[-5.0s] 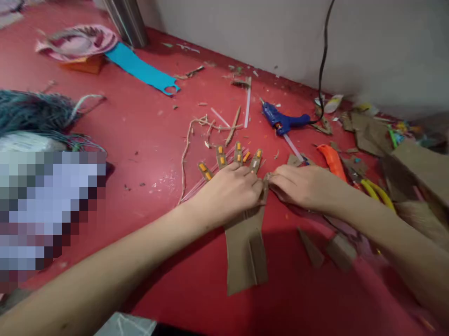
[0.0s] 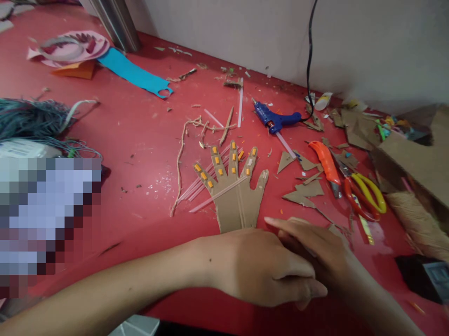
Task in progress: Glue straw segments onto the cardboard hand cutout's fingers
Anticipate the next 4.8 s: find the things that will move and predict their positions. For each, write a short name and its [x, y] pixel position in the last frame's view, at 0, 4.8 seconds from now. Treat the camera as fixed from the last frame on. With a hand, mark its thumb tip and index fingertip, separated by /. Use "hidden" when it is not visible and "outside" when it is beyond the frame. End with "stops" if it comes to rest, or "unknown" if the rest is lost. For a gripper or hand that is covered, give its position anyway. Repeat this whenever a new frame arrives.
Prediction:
cardboard hand cutout: [237, 207] [240, 229]
left hand: [326, 302]/[299, 318] [259, 186]/[256, 185]

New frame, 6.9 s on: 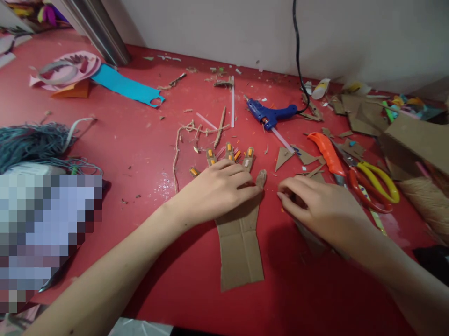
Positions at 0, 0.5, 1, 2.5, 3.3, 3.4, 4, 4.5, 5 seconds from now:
cardboard hand cutout: [239, 231] [240, 232] [238, 232] [236, 230] [236, 231] [235, 232] [235, 229] [236, 230] [223, 241]
left hand: [248, 191]/[255, 190] [250, 195]/[258, 192] [254, 195]/[255, 193] [250, 186]/[245, 191] [259, 189]/[256, 193] [258, 188]/[255, 192] [251, 186]/[247, 188] [250, 188]/[245, 189] [263, 199]/[257, 194]
right hand: [282, 194]/[283, 195] [283, 188]/[283, 193] [272, 184]/[269, 189] [277, 182]/[281, 189] [267, 205]/[263, 210] [264, 205]/[260, 209] [271, 194]/[271, 198] [275, 201]/[276, 207] [266, 197]/[269, 203]

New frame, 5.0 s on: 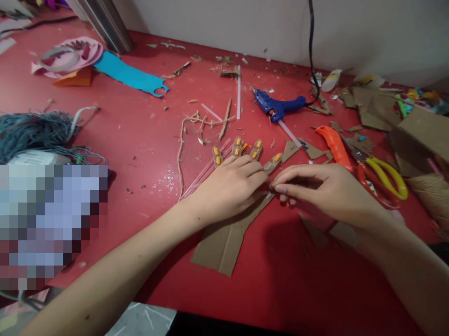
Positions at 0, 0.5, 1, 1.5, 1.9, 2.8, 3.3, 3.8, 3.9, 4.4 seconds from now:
cardboard hand cutout: [229, 231] [227, 232] [225, 232] [235, 224] [235, 218] [234, 211] [232, 230] [233, 222] stops
left hand: [269, 191]/[262, 187] [272, 197]/[261, 186] [266, 188]/[258, 188] [260, 177]/[257, 182] [259, 177]/[262, 182] [256, 162]/[257, 169] [274, 184]/[284, 185] [261, 200]/[271, 176] [258, 205]/[268, 175] [256, 205]/[263, 174]
right hand: [272, 188]/[274, 195] [266, 189]/[265, 192] [272, 191]/[278, 197] [277, 191]/[268, 182] [266, 191]/[258, 183] [264, 187]/[260, 189] [290, 181]/[287, 161] [338, 146]/[338, 125] [345, 139]/[352, 111] [291, 169]/[297, 173]

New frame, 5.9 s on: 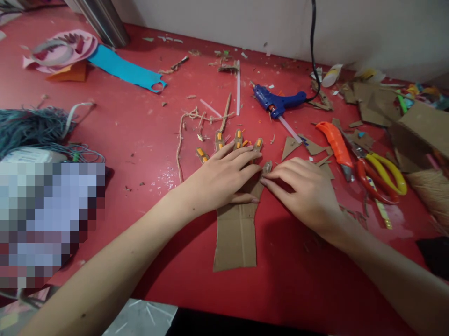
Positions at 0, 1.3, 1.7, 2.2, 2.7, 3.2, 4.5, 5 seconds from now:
cardboard hand cutout: [236, 216] [235, 211] [237, 213] [239, 214] [238, 215] [243, 203] [241, 219] [242, 218]
left hand: [254, 200]/[260, 171] [256, 202]/[261, 168] [259, 202]/[260, 167] [259, 203]/[259, 167] [260, 203]/[261, 166] [250, 172]/[249, 166] [259, 201]/[263, 181] [259, 201]/[263, 180]
right hand: [264, 179]/[265, 183] [272, 168]/[270, 164] [272, 168]/[270, 163] [272, 167]/[269, 169] [271, 167]/[270, 170] [275, 165]/[273, 166] [258, 157]/[257, 161] [257, 159]/[259, 162]

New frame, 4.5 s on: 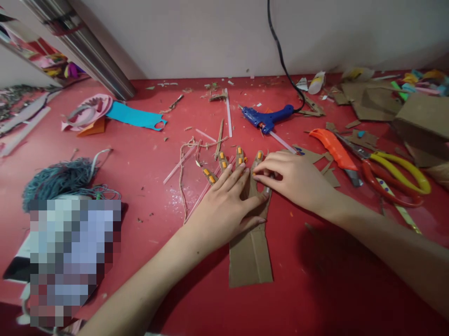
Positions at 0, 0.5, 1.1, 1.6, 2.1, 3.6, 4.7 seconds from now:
cardboard hand cutout: [248, 238] [248, 238] [248, 237] [247, 227] [236, 221] [241, 232] [236, 236]
blue hot glue gun: [263, 119] [263, 119] [263, 119] [271, 106] [282, 90] [346, 133] [309, 152]
small orange straw segment: [254, 174] [252, 174] [252, 174] [252, 174] [250, 178] [261, 176] [258, 196]
left hand: [262, 219]/[264, 197] [262, 219]/[264, 196] [262, 216]/[264, 195] [254, 196]/[257, 187] [224, 167]/[228, 162] [220, 166]/[221, 142] [234, 183]/[224, 171]
right hand: [255, 174]/[254, 177] [254, 176]/[257, 179] [264, 162]/[259, 158] unknown

